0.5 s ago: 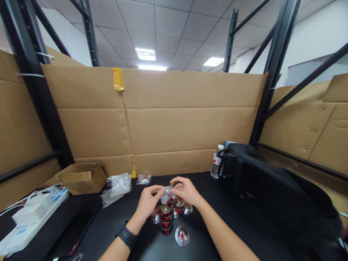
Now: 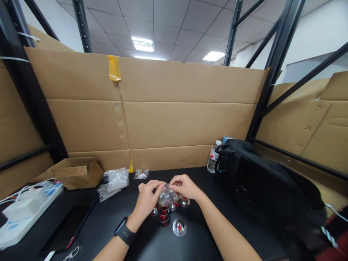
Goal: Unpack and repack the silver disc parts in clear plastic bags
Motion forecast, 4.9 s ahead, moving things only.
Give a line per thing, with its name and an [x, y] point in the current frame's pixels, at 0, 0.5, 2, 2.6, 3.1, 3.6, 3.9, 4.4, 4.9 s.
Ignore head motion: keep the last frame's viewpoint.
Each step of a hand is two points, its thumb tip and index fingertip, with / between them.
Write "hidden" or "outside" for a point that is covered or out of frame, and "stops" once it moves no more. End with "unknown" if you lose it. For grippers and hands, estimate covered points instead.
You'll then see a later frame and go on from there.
small clear plastic bag: [165, 195] [120, 175] hidden hidden hidden hidden hidden hidden hidden
small clear plastic bag: [141, 174] [141, 174] [150, 182] [165, 183] [119, 176] hidden hidden hidden hidden
silver disc part with red tabs: [142, 174] hidden [149, 181] [168, 186] [181, 185] [177, 180] [165, 187] [164, 190] [185, 185]
left hand: [164, 185]/[166, 185] [130, 171]/[123, 165] [148, 178]/[150, 177] [163, 185]/[161, 176] [115, 174]/[116, 173] [134, 175]/[136, 172] [161, 188]/[163, 188] [155, 192]/[155, 193] [139, 204]/[143, 201]
right hand: [169, 188]/[169, 188] [173, 178]/[172, 174] [175, 179]/[174, 177] [169, 185]/[170, 184] [183, 185]/[178, 181] [178, 181]/[178, 182] [164, 186]/[166, 187] [163, 196]/[165, 186] [184, 188]/[184, 183]

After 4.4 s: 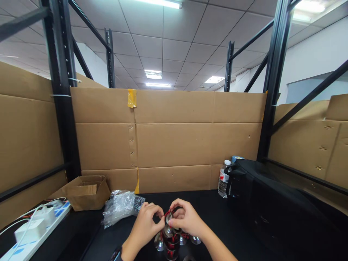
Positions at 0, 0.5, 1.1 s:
silver disc part with red tabs: [171, 217] [194, 212] [193, 212]
left hand: [161, 219]/[162, 221] [143, 234]/[148, 230] [157, 248]/[160, 240]
right hand: [170, 224]/[172, 211] [193, 215]/[193, 209] [190, 214]/[188, 208]

